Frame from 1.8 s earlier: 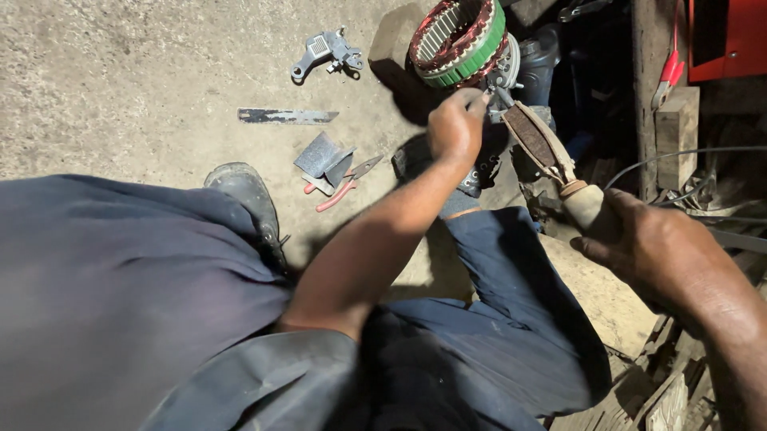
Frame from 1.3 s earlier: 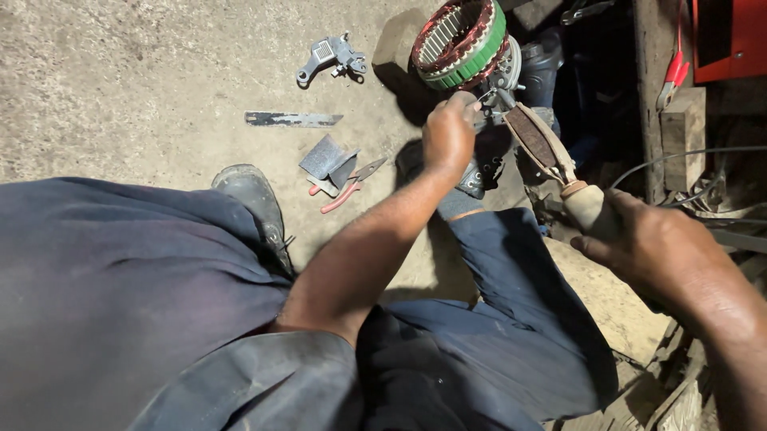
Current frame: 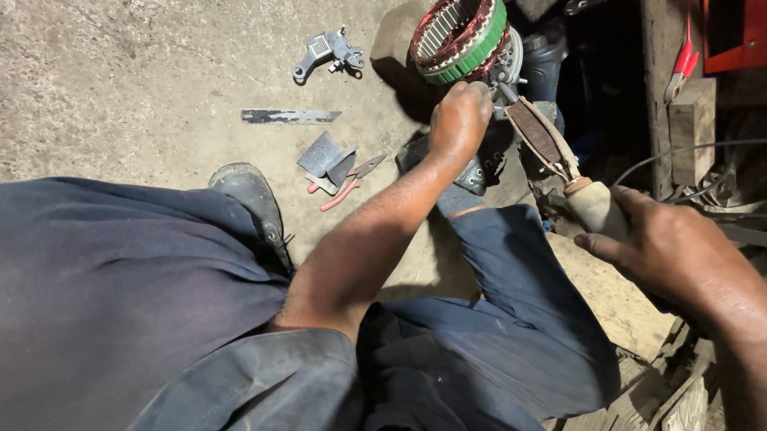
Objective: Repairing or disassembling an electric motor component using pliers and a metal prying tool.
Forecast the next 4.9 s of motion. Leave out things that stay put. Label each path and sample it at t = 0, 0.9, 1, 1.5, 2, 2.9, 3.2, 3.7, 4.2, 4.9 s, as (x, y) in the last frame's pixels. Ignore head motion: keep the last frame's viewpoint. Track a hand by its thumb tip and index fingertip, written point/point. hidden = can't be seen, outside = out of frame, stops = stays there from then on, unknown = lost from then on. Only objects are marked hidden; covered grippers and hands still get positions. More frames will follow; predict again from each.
left hand: (489, 97)/(483, 96) (489, 94)/(482, 95) (490, 93)/(483, 95) (489, 92)/(481, 92) (487, 89)/(475, 92) (485, 89)/(475, 91) (484, 89)/(476, 93) (484, 89)/(476, 92) (481, 90)/(479, 93) (470, 25)/(463, 18)
right hand: (586, 244)/(624, 190) (591, 241)/(632, 197) (594, 241)/(634, 198) (593, 240)/(630, 199) (587, 244)/(628, 195) (574, 245)/(613, 191) (576, 246)/(617, 192) (576, 245)/(616, 190) (577, 243)/(616, 189) (575, 246)/(611, 198)

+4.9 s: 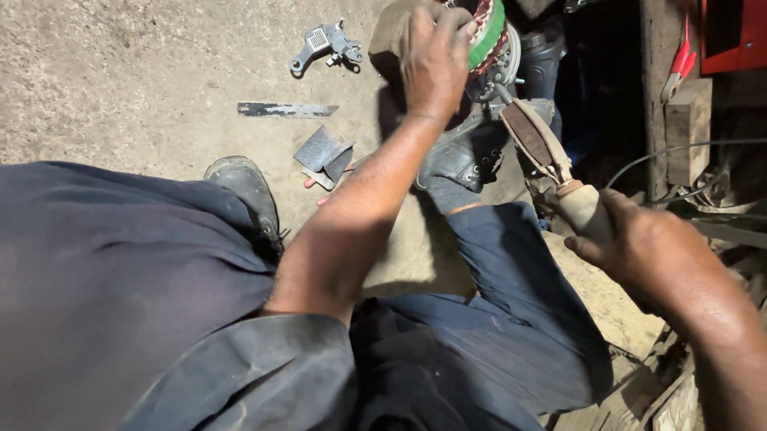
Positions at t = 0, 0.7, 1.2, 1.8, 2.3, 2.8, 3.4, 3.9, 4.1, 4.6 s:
green-banded stator with copper windings: (465, 32) (462, 34) (460, 36) (461, 35) (458, 36) (458, 36) (456, 36) (456, 36) (458, 35) (448, 43)
left hand: (471, 25)/(465, 18) (487, 33)/(483, 28) (488, 34)/(481, 28) (487, 34)/(483, 30) (487, 34)/(481, 27) (487, 34)/(481, 27) (485, 33)/(480, 30) (485, 36)/(481, 30) (479, 42)/(479, 33) (473, 92)/(474, 88)
right hand: (574, 245)/(609, 198) (565, 250)/(605, 200) (564, 253)/(606, 202) (563, 254)/(601, 201) (553, 252)/(596, 204) (557, 253)/(594, 200) (561, 250)/(589, 200) (564, 246)/(589, 201) (562, 248)/(596, 198) (561, 250)/(595, 194)

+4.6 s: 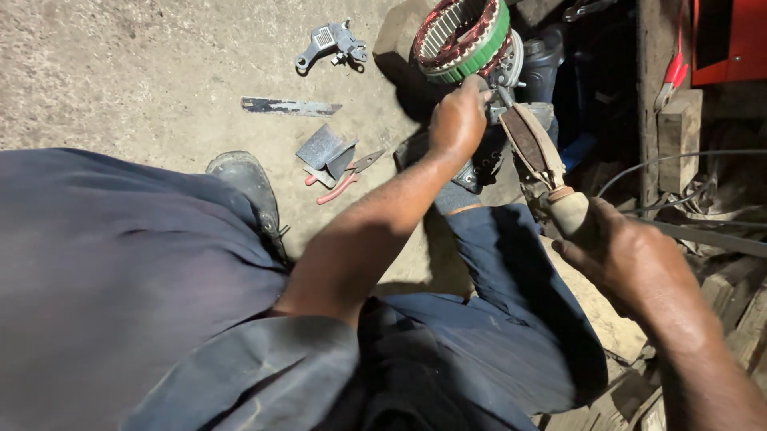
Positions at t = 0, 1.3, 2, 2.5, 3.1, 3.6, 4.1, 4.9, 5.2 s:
left hand: (481, 92)/(482, 88) (482, 94)/(477, 93) (484, 93)/(478, 93) (481, 98)/(476, 96) (475, 53)/(469, 44) (473, 50)/(466, 46) stops
right hand: (563, 251)/(597, 198) (560, 249)/(597, 199) (564, 250)/(595, 199) (565, 249)/(597, 198) (564, 242)/(593, 196) (563, 242)/(593, 198) (556, 250)/(590, 199) (544, 250)/(579, 211) (539, 252)/(581, 207)

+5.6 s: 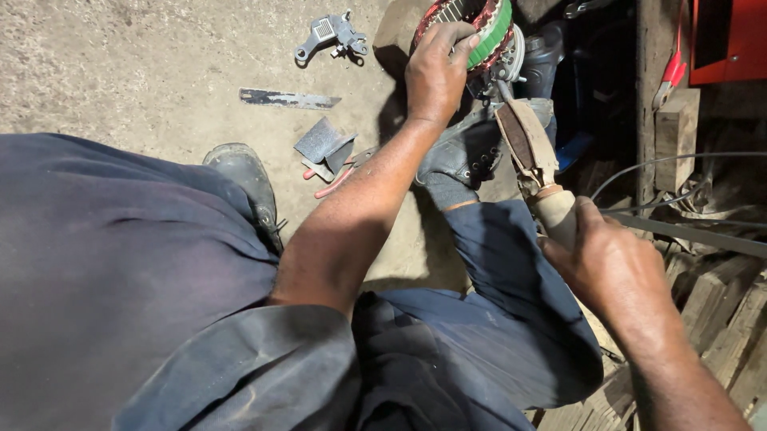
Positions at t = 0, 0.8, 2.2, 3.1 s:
large soldering iron with wooden handle: (542, 174) (545, 173) (640, 187) (661, 202)
left hand: (475, 38)/(471, 33) (479, 37)/(471, 30) (485, 38)/(479, 31) (348, 107)/(340, 103)
right hand: (545, 246)/(583, 206) (544, 248)/(586, 211) (626, 276)/(679, 231) (621, 266)/(664, 255)

